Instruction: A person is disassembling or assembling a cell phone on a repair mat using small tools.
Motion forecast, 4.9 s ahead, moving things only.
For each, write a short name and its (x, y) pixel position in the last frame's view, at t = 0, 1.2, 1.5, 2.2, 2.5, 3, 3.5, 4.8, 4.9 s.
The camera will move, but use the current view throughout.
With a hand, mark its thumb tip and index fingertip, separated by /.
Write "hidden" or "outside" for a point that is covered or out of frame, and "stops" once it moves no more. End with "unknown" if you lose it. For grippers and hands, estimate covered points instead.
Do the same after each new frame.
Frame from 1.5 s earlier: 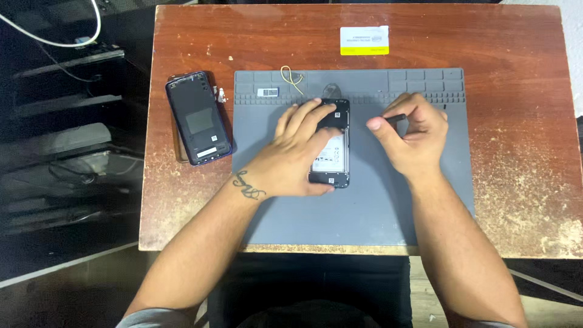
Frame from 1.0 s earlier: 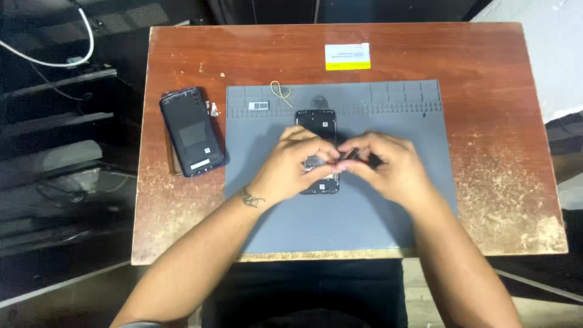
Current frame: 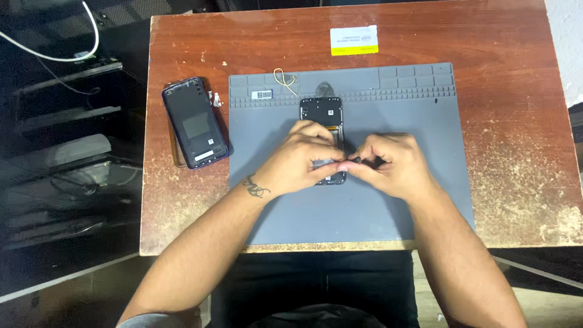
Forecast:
right hand: (343, 164)/(360, 164) (340, 172)/(350, 156) (346, 160)/(347, 154) (348, 162)/(348, 158) (343, 169)/(349, 152) (347, 164)/(341, 158) (345, 169)/(349, 159) (345, 166)/(346, 159) (342, 170)/(344, 152)

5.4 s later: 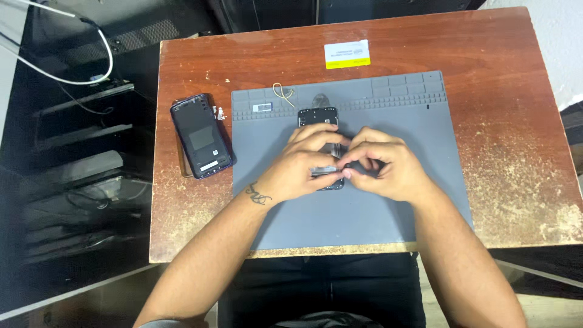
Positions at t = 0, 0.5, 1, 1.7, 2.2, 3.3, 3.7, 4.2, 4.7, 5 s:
black precision screwdriver: (347, 166) (348, 166) (346, 167) (347, 164) (347, 162) (374, 129) hidden hidden hidden hidden
left hand: (343, 178)/(340, 171) (342, 177)/(341, 172) (342, 178)/(343, 170) (342, 178)/(340, 172) (343, 177)/(338, 172) (346, 167)/(340, 168) (332, 146)/(335, 149) (333, 144)/(336, 147) (305, 114)/(306, 112) (296, 108)/(297, 107)
right hand: (342, 172)/(343, 165) (343, 170)/(345, 162) (340, 171)/(345, 163) (344, 169)/(345, 164) (344, 164)/(338, 160) (376, 128)/(378, 109) (386, 133)/(377, 137) (339, 144)/(346, 147) (375, 109)/(380, 105) (366, 111)/(370, 110)

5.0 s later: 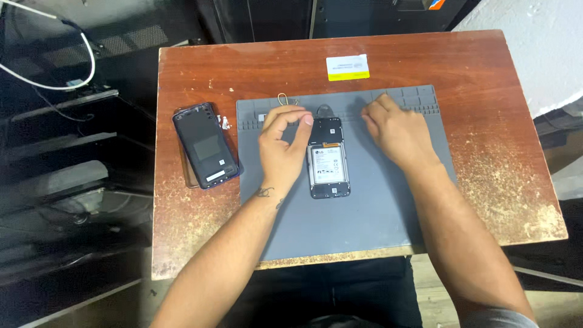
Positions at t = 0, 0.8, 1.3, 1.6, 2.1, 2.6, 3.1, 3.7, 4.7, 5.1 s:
black precision screwdriver: hidden (363, 146) (358, 183) (360, 182) (360, 183) (360, 184) (360, 186) (359, 188) stops
left hand: (308, 117)/(309, 116) (330, 145)/(335, 141) (350, 190)/(355, 185) (351, 190)/(354, 186) (351, 189)/(355, 187) (351, 188)/(354, 186) (353, 192)/(352, 187) (357, 195)/(353, 188) stops
right hand: (368, 119)/(371, 118) (363, 135)/(357, 132) (348, 193)/(359, 182) (348, 188)/(359, 181) (349, 188)/(361, 183) (349, 187)/(361, 182) (353, 196)/(362, 186) (355, 198)/(358, 186) (359, 194)/(356, 190) (356, 198)/(359, 189)

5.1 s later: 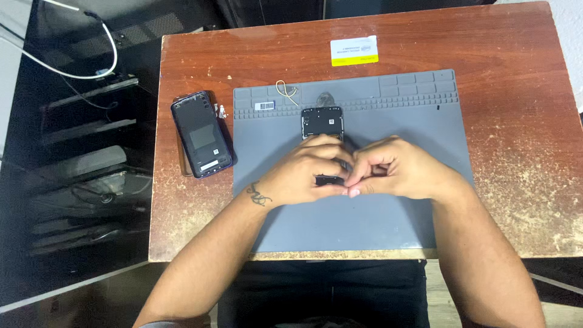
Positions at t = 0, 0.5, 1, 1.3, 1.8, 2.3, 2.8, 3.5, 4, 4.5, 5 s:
black precision screwdriver: (348, 187) (348, 179) (349, 182) (348, 180) (349, 183) (368, 130) (432, 77) (451, 70) (447, 72) (398, 103) (345, 165)
left hand: (349, 194)/(348, 185) (348, 192)/(342, 182) (350, 197)/(342, 188) (347, 193)/(341, 184) (348, 193)/(336, 185) (350, 195)/(341, 193) (334, 191)/(335, 199) (365, 101)/(362, 107) (355, 97)/(354, 105) (333, 120)/(356, 110) (340, 174)/(338, 169)
right hand: (347, 196)/(350, 187) (344, 192)/(351, 181) (343, 193)/(339, 188) (344, 193)/(346, 176) (344, 199)/(342, 179) (365, 137)/(368, 129) (453, 66)/(451, 68) (476, 57)/(471, 65) (468, 56)/(461, 62) (417, 87)/(411, 81) (330, 170)/(347, 168)

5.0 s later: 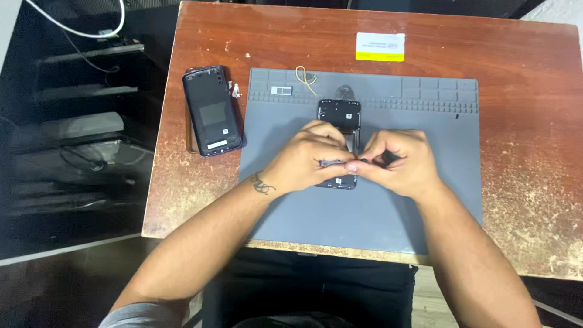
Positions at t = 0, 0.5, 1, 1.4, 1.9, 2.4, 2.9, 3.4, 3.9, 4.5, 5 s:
black precision screwdriver: (363, 160) (365, 161) (365, 163) (364, 164) (360, 166) (352, 173) (358, 166) (355, 170) (354, 170) (358, 167) (358, 167)
right hand: (347, 164)/(364, 164) (349, 159)/(368, 162) (348, 162)/(365, 163) (349, 164)/(365, 165) (344, 169)/(360, 167) (348, 174)/(349, 174) (350, 176)/(363, 166) (353, 169)/(346, 170) (352, 173)/(351, 166) stops

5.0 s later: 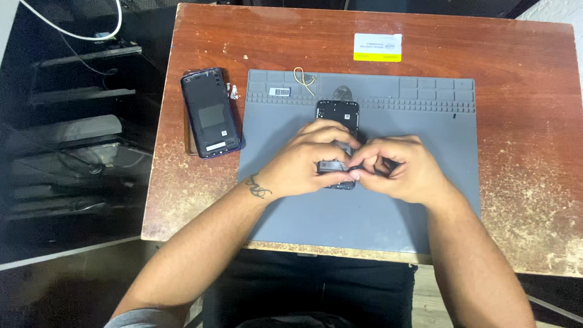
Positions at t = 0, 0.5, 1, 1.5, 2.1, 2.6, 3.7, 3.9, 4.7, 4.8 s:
black precision screwdriver: (355, 169) (354, 167) (353, 170) (354, 168) (352, 169) (390, 134) (411, 105) (426, 96) (437, 90) (450, 90)
left hand: (352, 178)/(349, 169) (349, 177)/(346, 169) (350, 179)/(346, 167) (354, 177)/(345, 168) (352, 177)/(344, 170) (342, 177)/(333, 175) (344, 165)/(339, 167) (331, 180)/(334, 163) (337, 167)/(332, 158) (352, 155)/(348, 142)
right hand: (351, 174)/(352, 165) (350, 176)/(350, 165) (348, 174)/(348, 169) (347, 174)/(351, 164) (349, 175)/(342, 167) (374, 136)/(372, 138) (403, 98)/(401, 105) (428, 81)/(421, 96) (444, 77)/(433, 94) (463, 72)/(444, 80)

